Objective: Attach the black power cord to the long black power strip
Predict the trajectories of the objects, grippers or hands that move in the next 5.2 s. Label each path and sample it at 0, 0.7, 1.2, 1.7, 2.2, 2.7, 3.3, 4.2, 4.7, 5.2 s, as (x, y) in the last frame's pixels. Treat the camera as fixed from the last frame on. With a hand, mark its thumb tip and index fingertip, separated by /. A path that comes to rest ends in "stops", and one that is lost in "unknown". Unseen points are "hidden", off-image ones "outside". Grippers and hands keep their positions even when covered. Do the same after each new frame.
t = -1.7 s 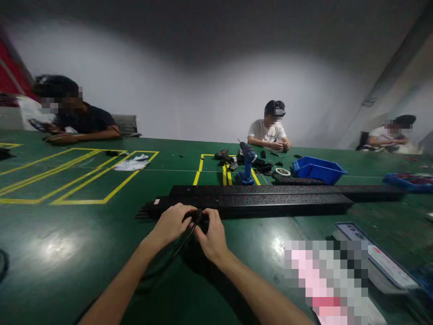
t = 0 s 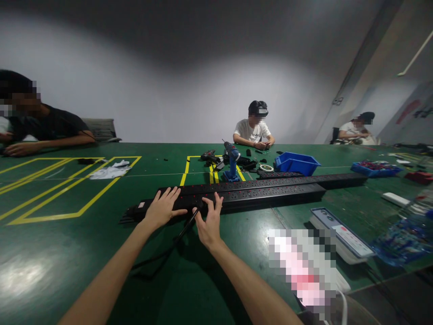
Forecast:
black power cord: (178, 240) (179, 243) (137, 238) (155, 230) (166, 232) (167, 235) (169, 235) (169, 234) (166, 236) (166, 238)
left hand: (185, 209)/(181, 188) (186, 217)/(199, 203) (170, 196)/(169, 187) (182, 196)/(180, 189) (185, 198)/(185, 191) (184, 197)/(182, 192) (184, 197)/(184, 192) (185, 197)/(186, 192) (183, 198)/(185, 191) (197, 178)/(196, 180)
right hand: (197, 209)/(203, 198) (192, 217)/(196, 206) (182, 238)/(181, 231) (182, 241)/(179, 236) (182, 241)/(180, 236) (183, 241)/(180, 236) (182, 240)/(180, 236) (182, 241)/(177, 236) (179, 206)/(167, 218) (174, 206)/(168, 215)

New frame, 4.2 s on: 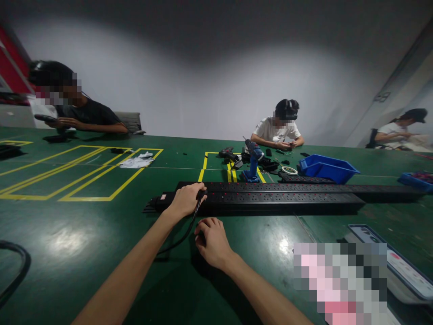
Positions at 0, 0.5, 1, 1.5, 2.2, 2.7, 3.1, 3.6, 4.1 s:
black power cord: (188, 230) (186, 233) (187, 235) (189, 235) (189, 238) (191, 239) (189, 245) (192, 237) (193, 234)
left hand: (205, 195)/(206, 190) (203, 195)/(205, 188) (218, 176)/(216, 178) (222, 179)/(216, 182) (222, 180)/(215, 183) (218, 178)/(214, 182) stops
right hand: (201, 239)/(196, 233) (201, 205)/(188, 215) (196, 204)/(189, 212) (197, 204)/(190, 213) (197, 207)/(190, 216) (198, 210)/(191, 217) (198, 213)/(192, 220) (201, 199)/(194, 209) (200, 195)/(198, 203)

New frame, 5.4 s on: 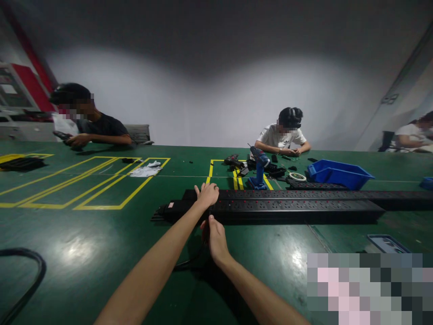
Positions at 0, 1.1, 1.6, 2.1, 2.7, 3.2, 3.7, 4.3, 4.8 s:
black power cord: (202, 249) (196, 242) stops

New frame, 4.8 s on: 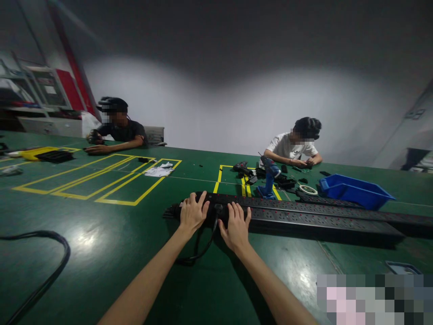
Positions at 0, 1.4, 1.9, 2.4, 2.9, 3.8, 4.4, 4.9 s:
left hand: (207, 201)/(205, 191) (214, 215)/(218, 203) (214, 211)/(218, 203) stops
right hand: (222, 218)/(229, 204) (223, 220)/(220, 204) stops

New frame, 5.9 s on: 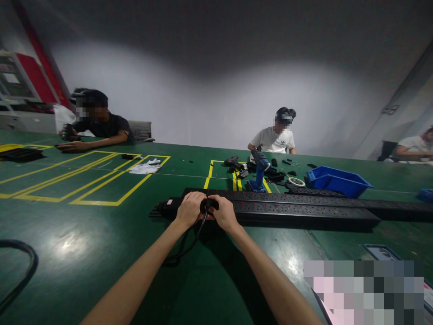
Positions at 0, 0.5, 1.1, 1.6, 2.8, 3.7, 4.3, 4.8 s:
black power cord: (196, 239) (195, 239) (196, 238) (198, 240) (199, 252) stops
left hand: (205, 207)/(208, 197) (205, 206)/(208, 197) (204, 205)/(207, 197) (204, 206)/(207, 197) (204, 197)/(193, 185) (202, 198)/(188, 184) (194, 200)/(182, 197) (193, 198)/(182, 200)
right hand: (212, 207)/(209, 197) (213, 207)/(208, 197) (213, 207)/(208, 197) (209, 208)/(206, 199) (205, 230)/(195, 222) (217, 213)/(222, 199) (208, 212)/(211, 199) (208, 214)/(212, 197)

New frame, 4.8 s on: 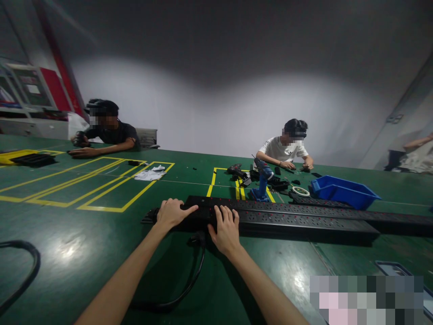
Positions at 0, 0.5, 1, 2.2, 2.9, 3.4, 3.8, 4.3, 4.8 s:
black power cord: (202, 262) (202, 262) (203, 261) (200, 243) (198, 239) (197, 237) (196, 235) (204, 238) (208, 232)
left hand: (196, 207)/(185, 208) (191, 202)/(192, 199) (198, 245)/(208, 238) (215, 215)/(217, 206) stops
right hand: (211, 223)/(215, 206) (212, 234)/(205, 224) (222, 224)/(219, 223) (231, 225)/(225, 218) (231, 225)/(225, 218) (231, 225)/(224, 217) (231, 226)/(224, 218) (231, 225)/(224, 217) (215, 222)/(212, 209)

